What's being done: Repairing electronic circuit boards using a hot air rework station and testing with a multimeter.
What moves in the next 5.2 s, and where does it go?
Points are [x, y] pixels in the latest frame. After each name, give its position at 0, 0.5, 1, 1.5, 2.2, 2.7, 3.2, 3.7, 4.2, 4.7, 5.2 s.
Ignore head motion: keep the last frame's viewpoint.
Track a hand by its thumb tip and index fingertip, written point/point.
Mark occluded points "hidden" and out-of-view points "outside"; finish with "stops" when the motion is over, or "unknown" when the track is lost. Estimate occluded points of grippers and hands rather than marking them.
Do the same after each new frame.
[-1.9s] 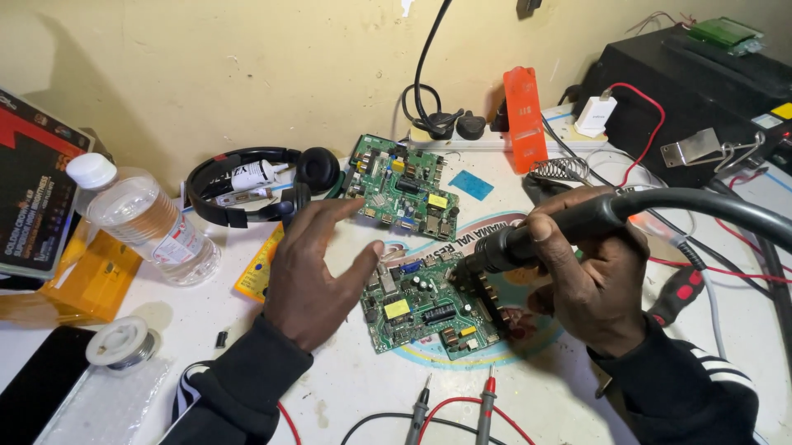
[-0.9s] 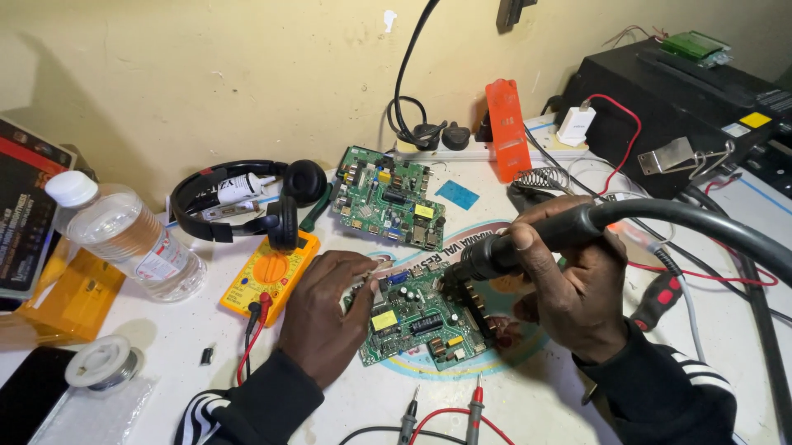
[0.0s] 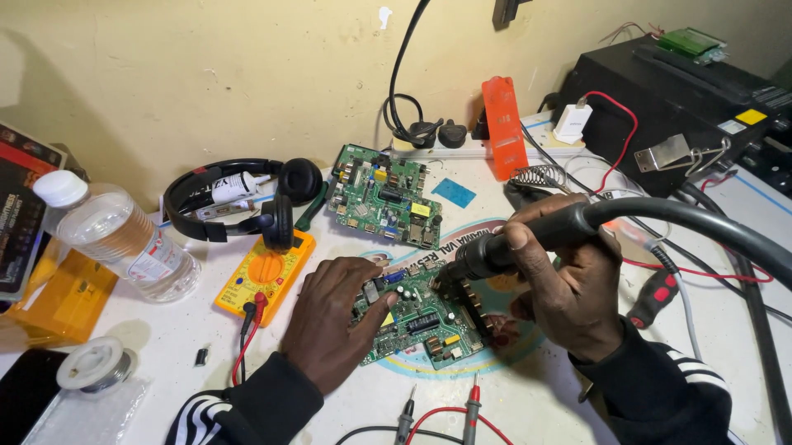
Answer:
right hand: [522, 228]/[521, 228] [522, 229]/[521, 235] [519, 223]/[518, 229] [512, 227]/[513, 229] [514, 227]/[515, 228] [510, 234]/[511, 234] [512, 228]/[513, 229] [506, 233]/[501, 234] [507, 238]/[510, 239] [514, 233]/[517, 236] [511, 232]/[513, 233]

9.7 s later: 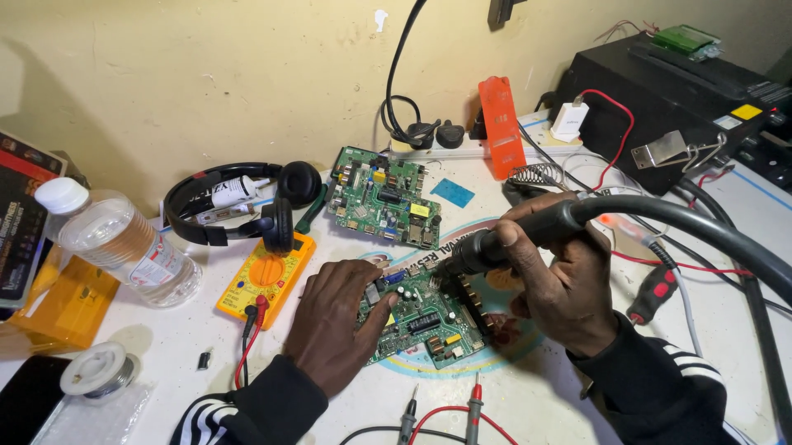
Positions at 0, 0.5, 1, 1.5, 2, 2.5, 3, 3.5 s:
left hand: [390, 297]/[383, 275] [391, 298]/[384, 275] [391, 298]/[384, 274] [391, 299]/[384, 275] [391, 297]/[384, 276] [371, 289]/[384, 275] [365, 293]/[382, 274] [366, 281]/[373, 263]

